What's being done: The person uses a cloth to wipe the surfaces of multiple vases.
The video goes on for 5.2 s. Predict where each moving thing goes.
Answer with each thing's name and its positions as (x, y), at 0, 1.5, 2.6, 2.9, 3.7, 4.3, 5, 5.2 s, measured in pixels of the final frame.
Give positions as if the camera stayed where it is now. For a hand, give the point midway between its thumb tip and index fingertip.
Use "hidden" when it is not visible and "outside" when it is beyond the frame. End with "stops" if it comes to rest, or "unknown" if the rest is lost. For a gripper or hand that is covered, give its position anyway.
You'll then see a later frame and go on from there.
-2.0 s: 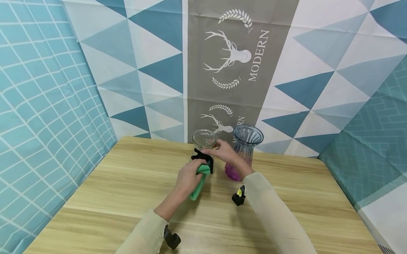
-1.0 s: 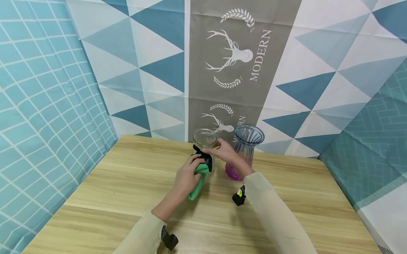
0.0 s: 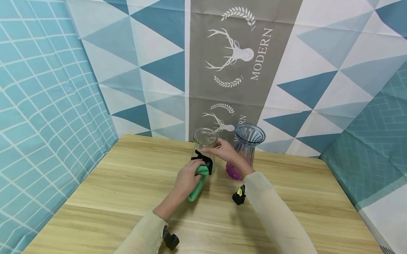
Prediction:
left hand: (200, 170) (199, 168) (199, 166) (200, 167) (195, 165) (194, 165) (195, 157) (197, 159)
right hand: (203, 145) (202, 145) (207, 138) stops

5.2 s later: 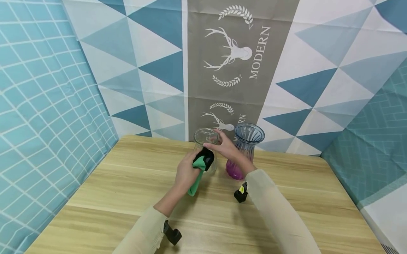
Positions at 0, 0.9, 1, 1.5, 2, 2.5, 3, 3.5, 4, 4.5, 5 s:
green and black cloth: (200, 169) (200, 169) (201, 169) (201, 171) (200, 177) (203, 172) (202, 172) (199, 173) (201, 171) (202, 175) (202, 180)
left hand: (197, 159) (196, 159) (197, 159) (196, 162) (195, 167) (199, 162) (198, 162) (194, 164) (196, 161) (199, 166) (199, 171)

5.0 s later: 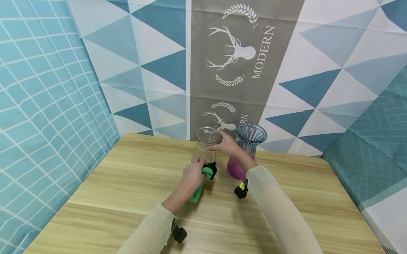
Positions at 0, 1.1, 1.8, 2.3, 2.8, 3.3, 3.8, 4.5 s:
green and black cloth: (203, 179) (204, 179) (213, 178) (222, 174) (228, 164) (232, 160) (233, 160) (230, 170)
left hand: (201, 171) (203, 167) (209, 164) (217, 148) (225, 142) (228, 139) (231, 139) (230, 149)
right hand: (206, 140) (215, 145) (241, 157) (261, 154) (261, 144) (253, 140) (246, 139) (246, 140)

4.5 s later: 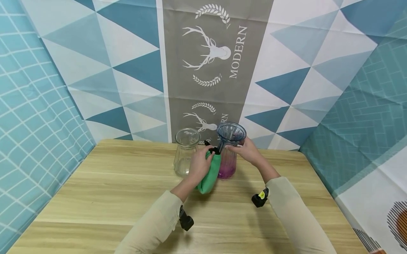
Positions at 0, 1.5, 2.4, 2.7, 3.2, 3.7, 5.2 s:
left hand: (211, 150) (208, 143) (214, 145) (214, 149) (210, 160) (214, 144) (214, 152)

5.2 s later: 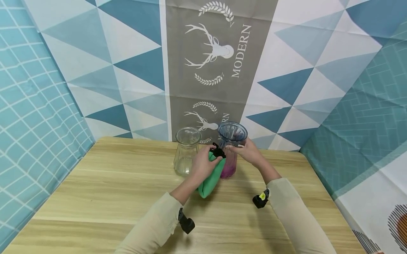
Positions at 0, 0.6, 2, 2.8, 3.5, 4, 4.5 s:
green and black cloth: (214, 171) (211, 179) (212, 177) (211, 177) (216, 174) (214, 180) (215, 178)
left hand: (215, 152) (213, 161) (213, 159) (214, 159) (219, 154) (217, 162) (217, 159)

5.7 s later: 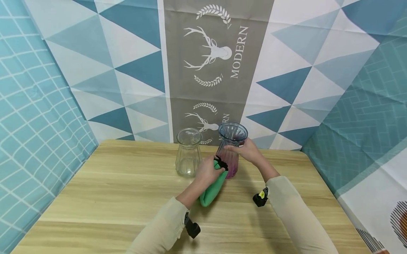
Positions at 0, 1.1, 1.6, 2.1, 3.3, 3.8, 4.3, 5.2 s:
green and black cloth: (216, 182) (219, 180) (217, 184) (219, 177) (219, 174) (218, 179) (215, 185) (218, 178)
left hand: (218, 165) (222, 163) (220, 166) (222, 159) (221, 156) (220, 162) (218, 169) (220, 160)

